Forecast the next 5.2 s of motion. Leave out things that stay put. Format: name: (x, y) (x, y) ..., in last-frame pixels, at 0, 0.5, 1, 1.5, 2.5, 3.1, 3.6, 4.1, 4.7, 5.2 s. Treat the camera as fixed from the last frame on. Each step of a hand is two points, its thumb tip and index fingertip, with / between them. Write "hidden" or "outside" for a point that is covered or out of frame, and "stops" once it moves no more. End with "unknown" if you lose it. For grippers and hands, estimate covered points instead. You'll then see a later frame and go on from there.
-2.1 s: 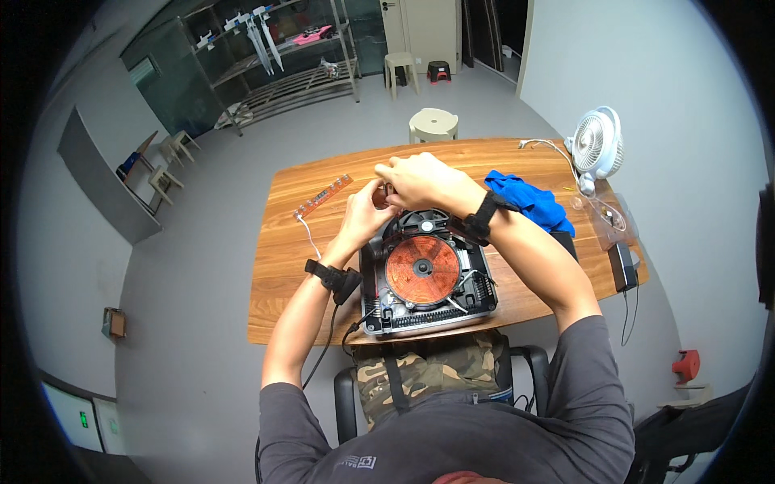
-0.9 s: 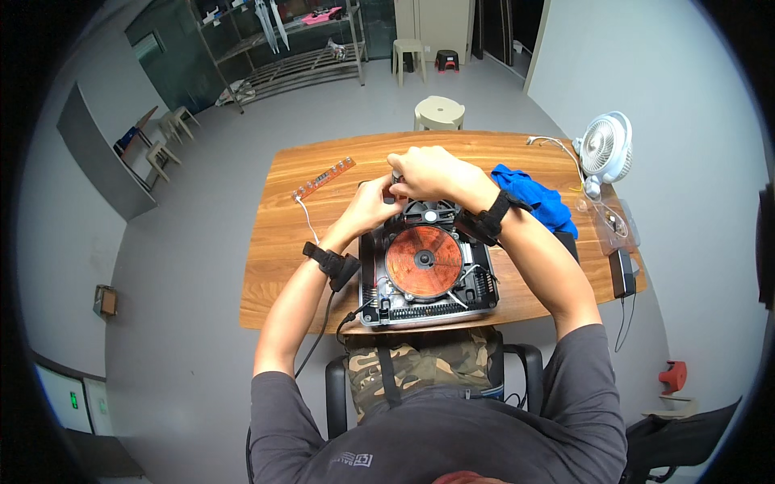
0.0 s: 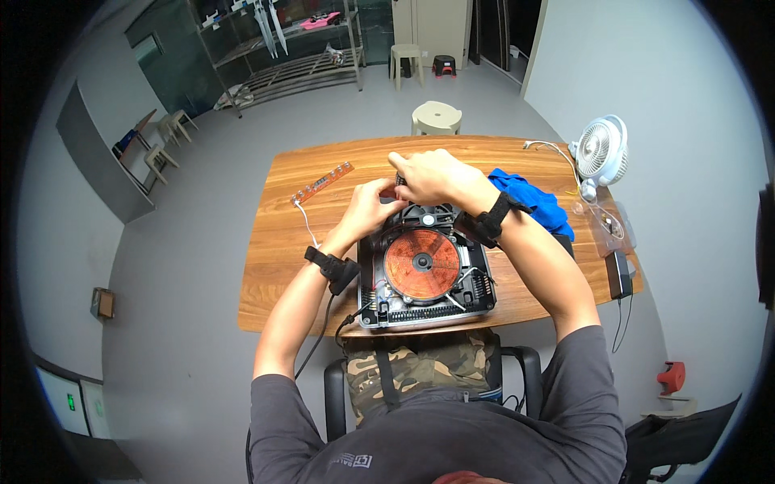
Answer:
red-handled screwdriver: (400, 183) (395, 180) (398, 179) (422, 204) (500, 243) stops
long orange circuit board with white cable: (321, 183) (321, 183) (321, 183) (321, 183) (321, 183) (321, 183) (326, 180) (326, 178) (356, 154) (430, 183)
left hand: (404, 203)/(401, 191) (405, 207)/(401, 198) (404, 204)/(402, 197) (412, 208)/(420, 196) (357, 249)/(358, 244) (303, 224)/(303, 218) (310, 200)/(306, 186) (308, 198)/(304, 193) (324, 177)/(322, 168) (390, 194)/(391, 186)
right hand: (394, 188)/(407, 170) (388, 188)/(407, 180) (387, 188)/(408, 176) (417, 216)/(432, 205) (492, 253)/(500, 253) (495, 242)/(512, 244) (474, 238)/(493, 242) (472, 241)/(490, 245) (471, 224)/(486, 224) (462, 194)/(458, 177)

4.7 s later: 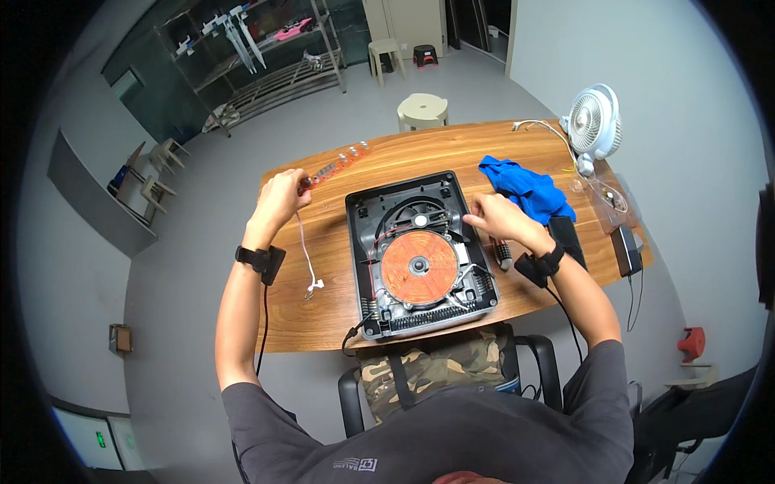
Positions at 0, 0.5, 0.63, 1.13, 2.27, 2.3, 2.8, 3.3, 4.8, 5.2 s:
long orange circuit board with white cable: (335, 165) (417, 182) (419, 184) (415, 190) (402, 193) (401, 194) (400, 194) (401, 194) (404, 191) (408, 190)
left hand: (308, 193)/(306, 183) (378, 199)/(378, 190) (380, 202)/(380, 192) (379, 206)/(381, 194) (361, 216)/(359, 199) (361, 217)/(359, 199) (357, 219)/(357, 205) (366, 250)/(366, 244) (377, 280)/(373, 279) (380, 281)/(374, 282)
right hand: (464, 219)/(480, 216) (452, 188)/(446, 170) (450, 190)/(444, 173) (448, 195)/(442, 180) (448, 193)/(443, 181) (448, 193)/(443, 181) (448, 194)/(442, 180) (448, 192)/(441, 178) (452, 190)/(443, 175) (453, 188)/(445, 175)

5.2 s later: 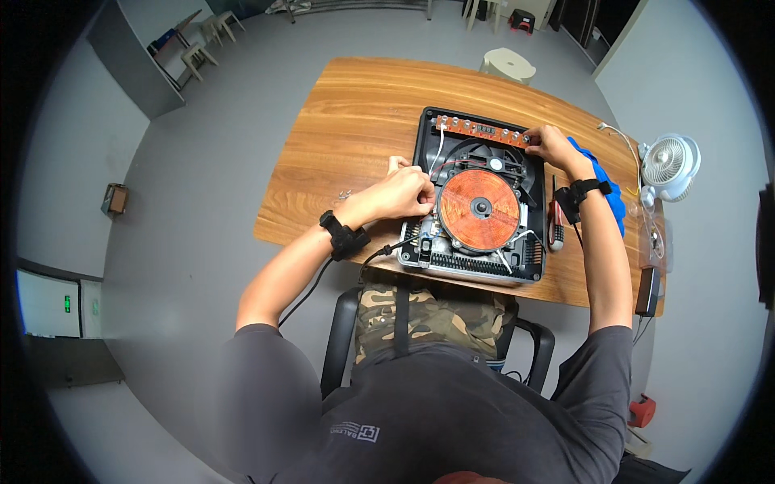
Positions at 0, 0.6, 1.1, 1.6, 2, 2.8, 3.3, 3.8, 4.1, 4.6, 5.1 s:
left hand: (428, 207)/(422, 205) (430, 209)/(423, 206) (432, 211)/(425, 208) (433, 207)/(426, 206) (433, 207)/(426, 205) (394, 144)/(392, 141) (385, 112)/(384, 110) (386, 113)/(381, 113) (394, 114)/(389, 113) (426, 150)/(427, 143) (448, 173)/(446, 166)
right hand: (528, 150)/(525, 134) (529, 150)/(526, 134) (530, 151)/(527, 135) (532, 149)/(526, 134) (530, 149)/(525, 135) (521, 152)/(519, 135) (520, 154)/(519, 138) (521, 154)/(519, 138) (520, 153)/(518, 136) (523, 153)/(518, 138) (538, 150)/(544, 137)

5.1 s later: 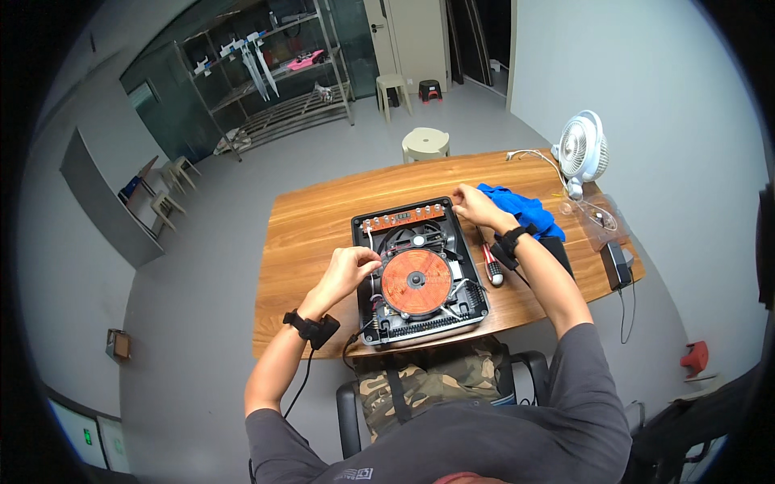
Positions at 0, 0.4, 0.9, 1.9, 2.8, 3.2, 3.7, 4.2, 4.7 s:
red-handled screwdriver: (488, 255) (486, 253) (490, 237) (455, 258) (459, 255) (470, 197) (455, 179) (447, 181) (444, 182)
small metal screw: hidden hidden hidden (405, 263) (413, 267) (428, 217) hidden hidden hidden
left hand: (379, 264)/(377, 260) (388, 267)/(389, 262) (392, 269)/(390, 267) (399, 264)/(401, 260) (407, 270)/(410, 267) (404, 236)/(405, 221) (407, 231)/(419, 221) stops
right hand: (455, 210)/(456, 197) (481, 260)/(497, 250) (495, 250)/(502, 244) (473, 271)/(470, 256) (481, 266)/(479, 248) (485, 200)/(492, 185) (460, 184)/(467, 162) (453, 186)/(455, 165) (447, 186)/(449, 167)

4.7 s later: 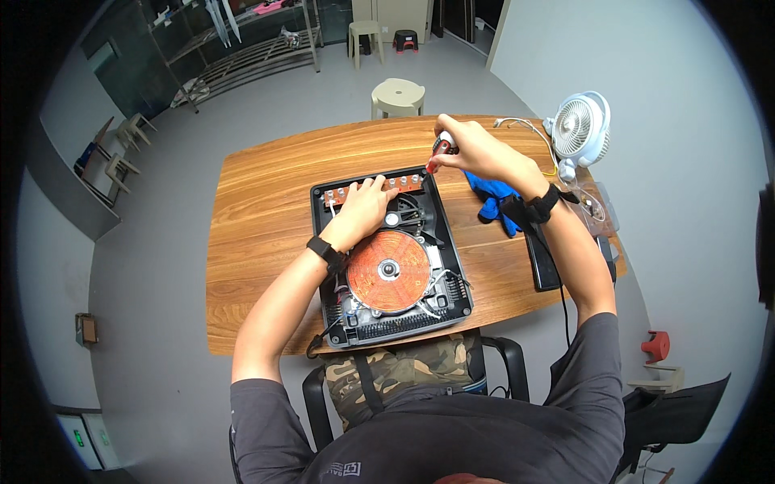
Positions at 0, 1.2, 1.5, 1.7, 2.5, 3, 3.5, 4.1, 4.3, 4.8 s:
right hand: (434, 159)/(438, 135) (425, 134)/(439, 124) (418, 139)/(429, 133) (416, 139)/(434, 135) (421, 137)/(429, 127) (419, 140)/(432, 133) (426, 142)/(434, 131) (418, 145)/(431, 138) (423, 146)/(430, 134) (425, 144)/(440, 141)

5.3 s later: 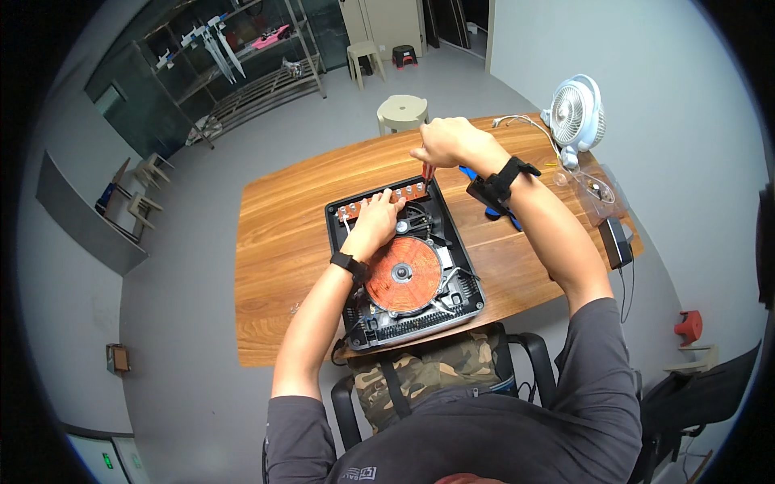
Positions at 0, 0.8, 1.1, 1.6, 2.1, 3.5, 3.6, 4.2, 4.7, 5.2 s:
red-handled screwdriver: (429, 168) (429, 167) (429, 168) (429, 170) (430, 168) (419, 174) (415, 176) (408, 201) (418, 202) (423, 203)
left hand: (387, 216)/(402, 201) (387, 217)/(402, 201) (385, 218)/(401, 201) (367, 210)/(377, 197) (297, 216)/(298, 213) (344, 223)/(344, 220) (345, 223)/(346, 219) (353, 231)/(355, 226) (365, 232)/(366, 226) (365, 231)/(366, 226)
right hand: (422, 152)/(436, 148) (420, 158)/(438, 150) (425, 154)/(440, 160) (423, 155)/(441, 161) (423, 155)/(442, 160) (416, 163)/(429, 157) (415, 163)/(426, 157) (428, 190)/(420, 187) (442, 192)/(433, 189) (446, 191)/(439, 189)

